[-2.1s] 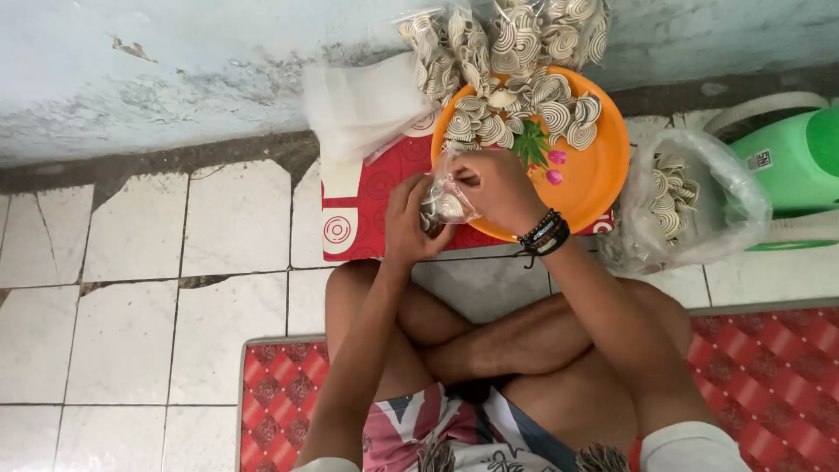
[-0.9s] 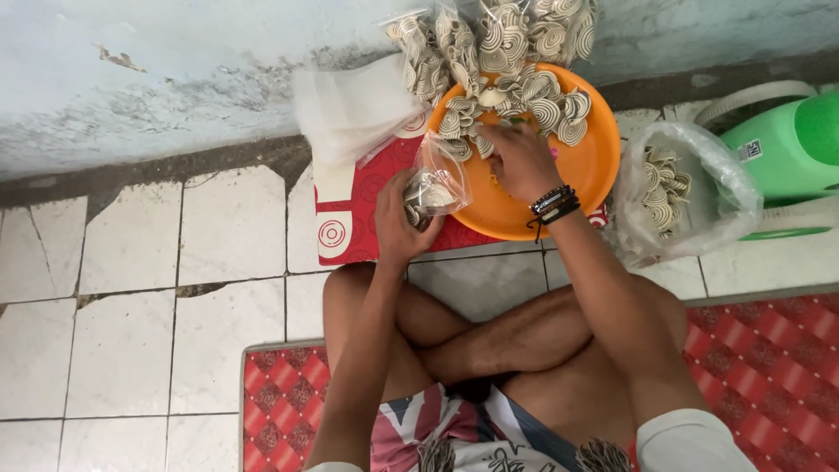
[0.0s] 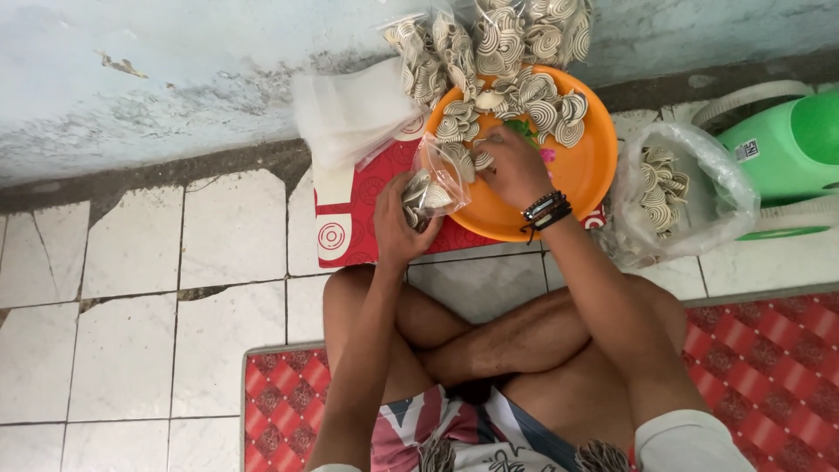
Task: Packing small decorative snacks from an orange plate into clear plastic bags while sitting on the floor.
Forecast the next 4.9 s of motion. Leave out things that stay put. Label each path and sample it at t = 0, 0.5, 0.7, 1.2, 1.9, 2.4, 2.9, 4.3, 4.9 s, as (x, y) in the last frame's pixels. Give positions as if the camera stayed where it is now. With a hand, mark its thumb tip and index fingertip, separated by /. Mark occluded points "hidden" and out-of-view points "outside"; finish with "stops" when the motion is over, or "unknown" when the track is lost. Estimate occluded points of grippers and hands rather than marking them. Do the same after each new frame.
striped spiral snack: (481, 159) (485, 164) (484, 165) (491, 170) (498, 161) (493, 160) (481, 153) (433, 202) (434, 198)
right hand: (480, 171)/(476, 156) (488, 175)/(483, 157) (491, 172)/(483, 161) (499, 165)/(484, 164) (498, 164)/(488, 151) (498, 165)/(495, 139) (484, 157)/(486, 135) (443, 171)/(463, 207) (484, 152)/(487, 130)

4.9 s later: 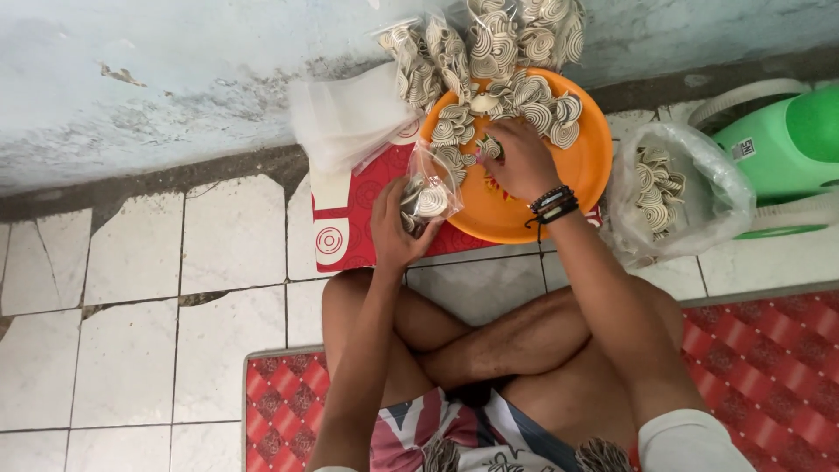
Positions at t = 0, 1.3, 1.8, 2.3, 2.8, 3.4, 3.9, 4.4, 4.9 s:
striped spiral snack: (489, 149) (491, 153) (493, 155) (498, 152) (501, 146) (502, 144) (460, 162) (434, 176) (432, 175)
right hand: (481, 154)/(484, 131) (489, 160)/(482, 141) (488, 160)/(482, 147) (485, 153)/(485, 153) (492, 151)/(489, 138) (491, 147)/(488, 141) (442, 169)/(440, 154) (448, 159)/(445, 146) (487, 190)/(489, 181)

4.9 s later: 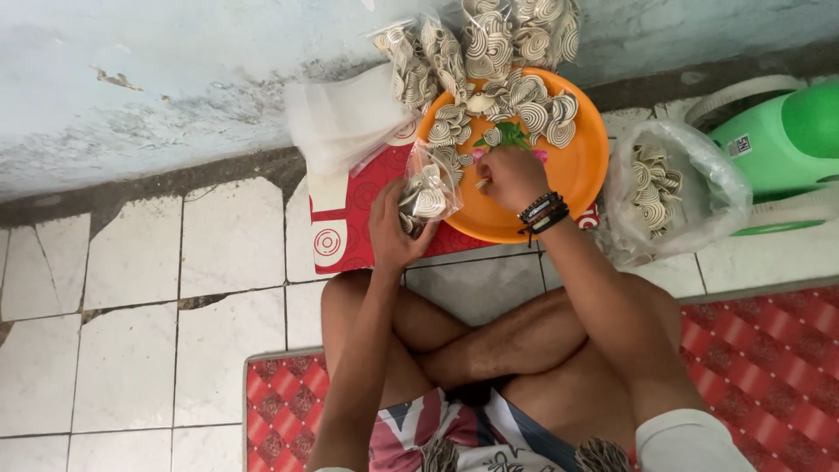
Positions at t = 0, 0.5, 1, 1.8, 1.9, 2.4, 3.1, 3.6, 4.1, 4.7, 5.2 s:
small striped spiral snack: (492, 136) (492, 136) (491, 138) (489, 140) (491, 141) (472, 145) hidden hidden hidden hidden hidden
right hand: (485, 189)/(487, 180) (490, 178)/(489, 179) (462, 162)/(455, 154) (503, 152)/(488, 138) (494, 154)/(487, 142) (471, 142)/(468, 139) (452, 170)/(447, 167) (469, 178)/(459, 158) (467, 162)/(469, 155) (449, 172)/(441, 160) (430, 212)/(424, 175)

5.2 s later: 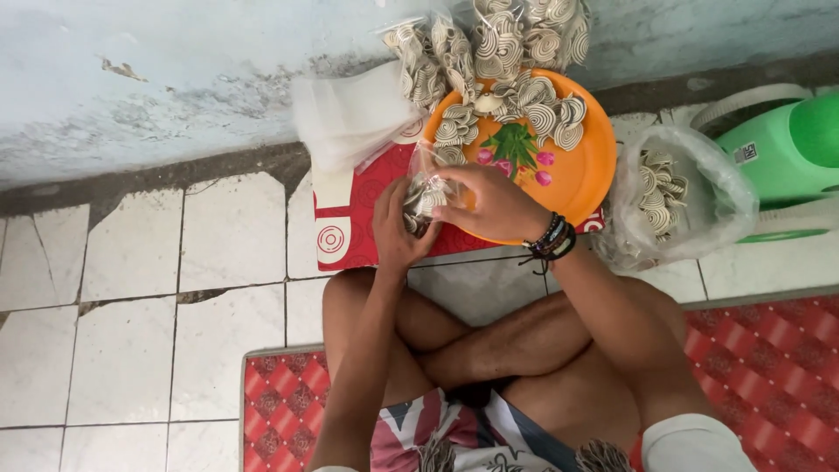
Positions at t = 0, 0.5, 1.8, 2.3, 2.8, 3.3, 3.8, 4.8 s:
clear plastic zip bag of spiral snacks: (430, 193) (425, 196) (426, 185) (415, 184) (405, 191) (409, 190) stops
striped spiral snack: (450, 157) (450, 157) (450, 157) (450, 157) (450, 157) (455, 161) (419, 155) hidden
left hand: (445, 214)/(411, 180) (444, 213)/(413, 179) (430, 212)/(392, 168) (446, 219)/(385, 174) (445, 210)/(395, 185) (446, 209)/(395, 181) stops
right hand: (436, 210)/(431, 173) (432, 215)/(433, 184) (455, 170)/(444, 169) (449, 175)/(433, 175) (464, 156)/(459, 152) (467, 179)/(467, 170) (435, 158)/(431, 155) (413, 213)/(408, 178)

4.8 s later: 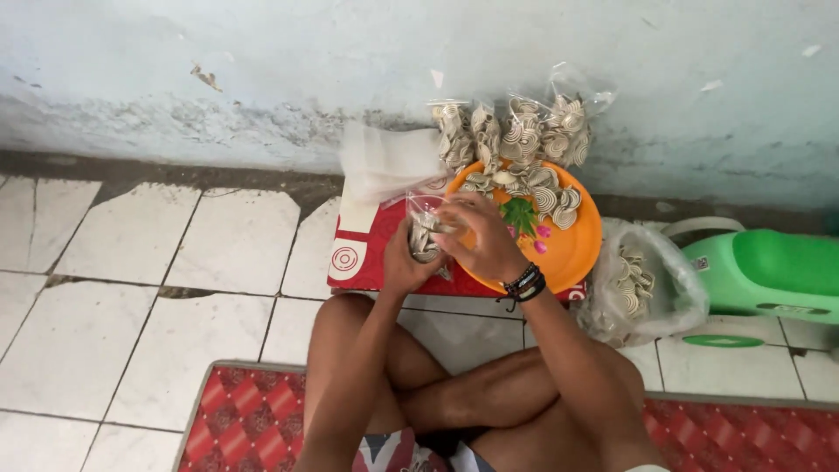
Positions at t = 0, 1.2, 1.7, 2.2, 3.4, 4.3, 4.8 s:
striped spiral snack: hidden hidden hidden hidden (475, 199) (478, 195) (458, 199)
right hand: (437, 243)/(436, 214) (477, 222)/(474, 222) (484, 222)/(477, 223) (494, 208)/(489, 204) (488, 237)/(484, 220) (494, 198)/(486, 193) (465, 218)/(466, 199)

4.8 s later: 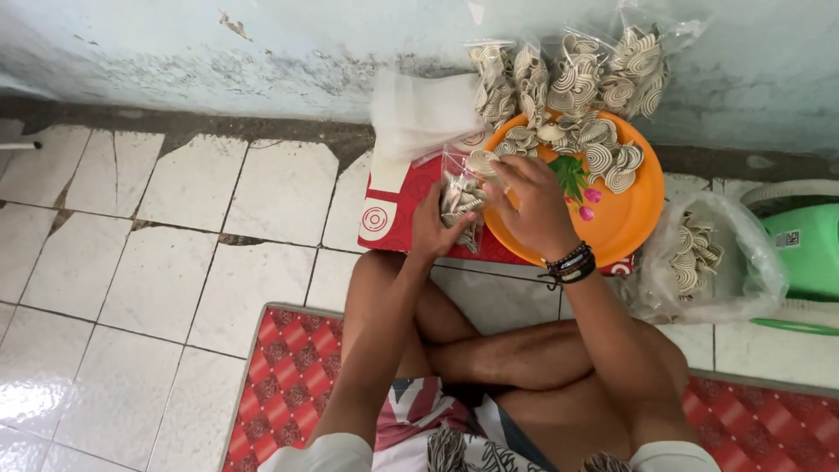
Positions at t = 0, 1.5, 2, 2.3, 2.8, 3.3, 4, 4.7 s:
clear plastic zip bag of spiral snacks: (463, 195) (469, 196) (471, 191) (470, 190) (468, 191) (469, 190) (480, 195) (474, 196)
right hand: (485, 185)/(489, 163) (519, 155)/(515, 142) (502, 204)/(497, 181) (496, 203)/(493, 190) (494, 208)/(498, 203) (496, 207)/(495, 195) (523, 163)/(528, 152) (485, 172)/(496, 169)

